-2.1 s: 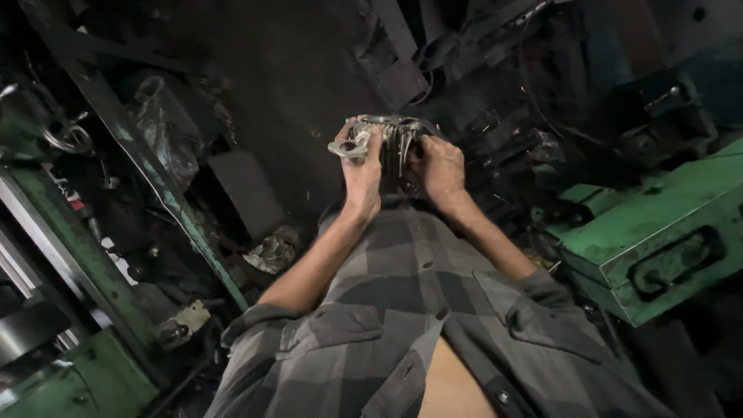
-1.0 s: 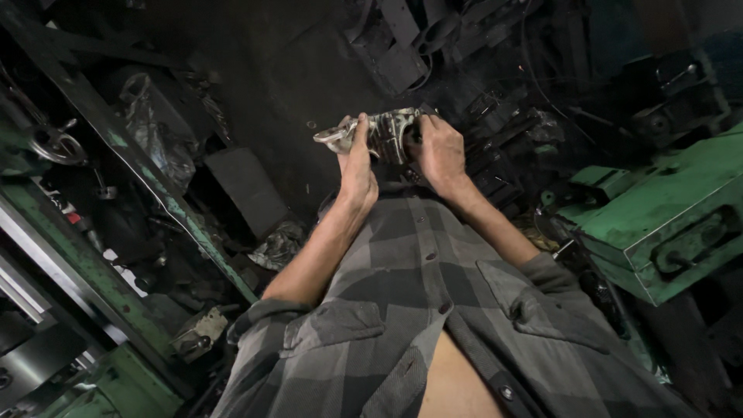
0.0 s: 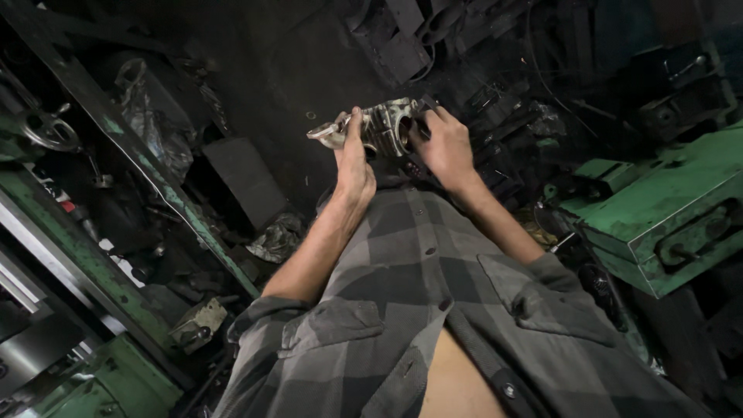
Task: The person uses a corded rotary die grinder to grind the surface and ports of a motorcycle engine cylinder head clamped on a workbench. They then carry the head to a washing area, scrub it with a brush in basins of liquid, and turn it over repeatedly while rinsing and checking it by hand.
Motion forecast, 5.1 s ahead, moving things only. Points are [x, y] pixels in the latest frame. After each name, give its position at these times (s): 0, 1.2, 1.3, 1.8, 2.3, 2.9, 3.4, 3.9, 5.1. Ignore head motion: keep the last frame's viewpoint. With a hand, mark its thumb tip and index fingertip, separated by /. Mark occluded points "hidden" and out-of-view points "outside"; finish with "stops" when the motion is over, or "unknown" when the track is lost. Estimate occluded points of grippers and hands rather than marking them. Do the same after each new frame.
metal motorcycle cylinder head: [383, 128] [378, 132] [379, 133] [378, 137] [375, 132] [376, 130] [378, 125] [413, 148] [367, 167]
left hand: [354, 102]/[343, 101] [346, 109]/[338, 107] [348, 108]/[341, 106] [348, 113]/[341, 113] [334, 115]/[341, 114] [334, 113]/[340, 114] [326, 128]/[342, 111] [347, 151]/[368, 97] [312, 167]/[326, 130]
right hand: [412, 129]/[419, 118] [409, 130]/[408, 113] [407, 132]/[409, 117] [401, 132]/[407, 113] [438, 116]/[446, 101] [411, 117]/[414, 109] [448, 98]/[443, 87] [477, 157]/[460, 116] [439, 154]/[438, 129]

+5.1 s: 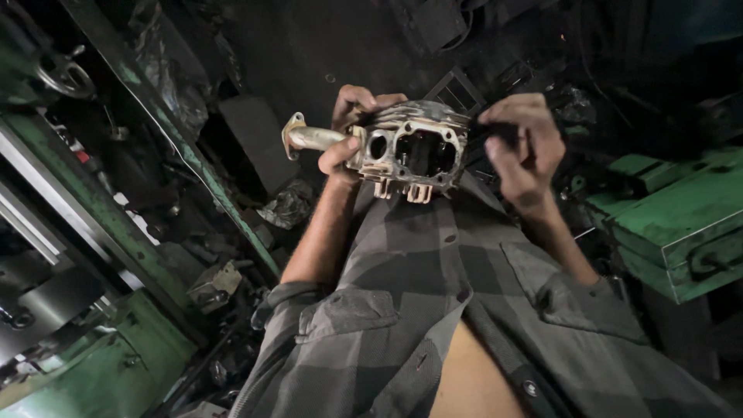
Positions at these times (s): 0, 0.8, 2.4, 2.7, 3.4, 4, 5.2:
metal motorcycle cylinder head: [411, 147] [434, 139] [447, 165] [417, 162] [218, 122] outside outside
left hand: [354, 143]/[370, 103] [380, 130]/[392, 90] [390, 181]/[387, 143] [364, 183]/[359, 145] [177, 148]/[179, 111] outside outside
right hand: [492, 142]/[497, 115] [475, 176]/[483, 165] unknown

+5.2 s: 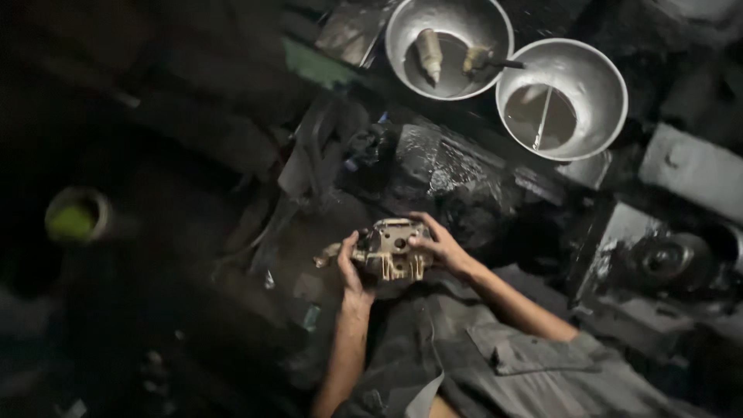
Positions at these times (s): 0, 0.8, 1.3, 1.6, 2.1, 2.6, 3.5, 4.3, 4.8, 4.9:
metal motorcycle cylinder head: [395, 248] [387, 108] [381, 71] [409, 55] [413, 38] [419, 40] [415, 29] [401, 25] [405, 41] [410, 45]
black-handled cleaning brush: [492, 63] [492, 63] [494, 77] [472, 55] [445, 81] [483, 60] [470, 47] [467, 64] [513, 31] [485, 19]
left hand: [352, 234]/[365, 229] [352, 65]/[404, 57] [341, 50]/[375, 34] [364, 33]/[390, 16] [384, 19]/[399, 6] [394, 17]/[410, 8] [388, 6]/outside outside [361, 26]/[379, 24] [364, 25]/[382, 24]
right hand: [411, 240]/[404, 216] [459, 108]/[405, 128] [510, 82]/[524, 77] [459, 47]/[474, 36] [436, 75]/[434, 54] [458, 55]/[457, 47] [454, 37]/[460, 26] [465, 56]/[464, 49] [493, 15]/[498, 13] [470, 3]/[471, 4]

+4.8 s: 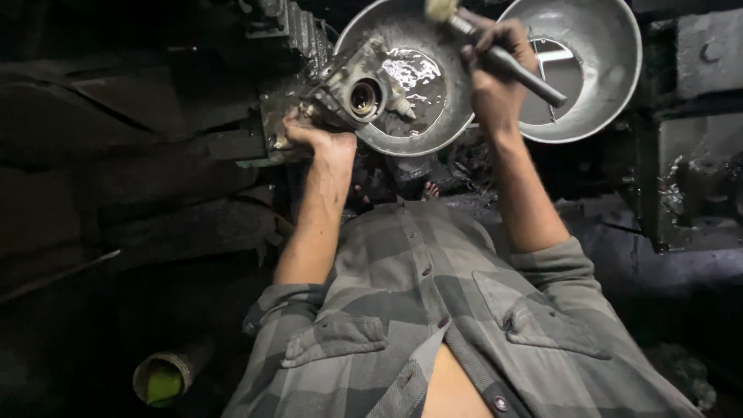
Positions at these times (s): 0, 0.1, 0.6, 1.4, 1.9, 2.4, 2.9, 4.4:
metal motorcycle cylinder head: [351, 88] [358, 88] [362, 84] [374, 54] [383, 86] [383, 92] [380, 97] [350, 88]
black-handled cleaning brush: [492, 53] [451, 59] [404, 85] [464, 68] [435, 72] [487, 8] [448, 43] [511, 28]
left hand: [297, 105]/[311, 87] [299, 102]/[315, 85] [311, 91]/[332, 83] [291, 72]/[296, 28] [333, 78]/[353, 58] [340, 84]/[351, 66] [340, 101]/[344, 80] [317, 91]/[319, 83]
right hand: [462, 52]/[469, 51] [428, 56]/[433, 62] [389, 83]/[378, 75] [446, 72]/[443, 63] [425, 81]/[433, 74] [455, 15]/[463, 15] [442, 48]/[446, 36] [486, 38]/[485, 23]

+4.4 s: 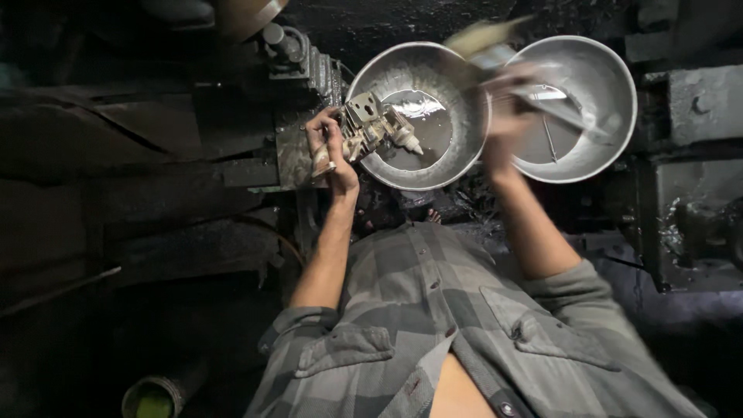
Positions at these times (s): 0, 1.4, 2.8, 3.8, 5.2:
metal motorcycle cylinder head: [363, 125] [362, 130] [373, 154] [385, 168] [336, 162]
black-handled cleaning brush: [517, 84] [465, 105] [474, 114] [476, 86] [455, 130]
left hand: [333, 128]/[334, 121] [343, 130]/[336, 127] [322, 155]/[351, 136] [322, 166]/[344, 150] [269, 179]/[292, 128]
right hand: [493, 88]/[492, 75] [435, 104]/[443, 97] [455, 129]/[476, 113] [449, 109]/[460, 87] [450, 133]/[449, 121]

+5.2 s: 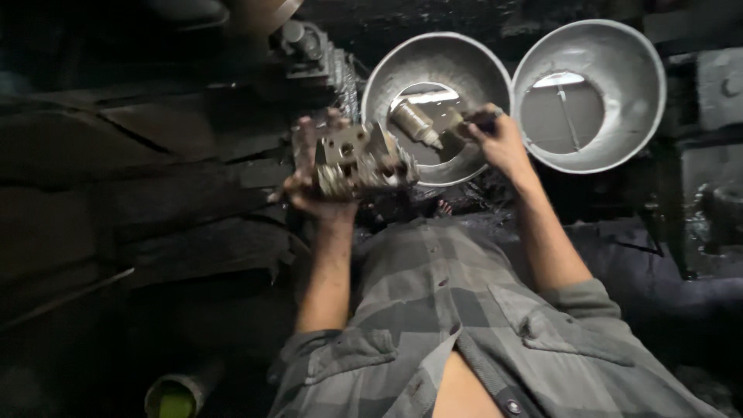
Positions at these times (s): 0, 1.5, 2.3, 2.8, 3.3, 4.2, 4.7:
metal motorcycle cylinder head: [360, 163] [576, 354] [637, 320] [676, 278] [701, 277] outside [696, 283]
black-handled cleaning brush: [474, 122] [436, 158] stops
left hand: [293, 183]/[314, 129] [556, 293]/[581, 315] [629, 294]/[637, 308] [671, 249]/[660, 230] [704, 258]/[683, 239] outside [695, 290]/[685, 269]
right hand: [469, 126]/[468, 113] [590, 399]/[626, 341] [658, 353]/[644, 320] [719, 304]/[688, 273] outside/[707, 265] outside [732, 288]/[687, 268]

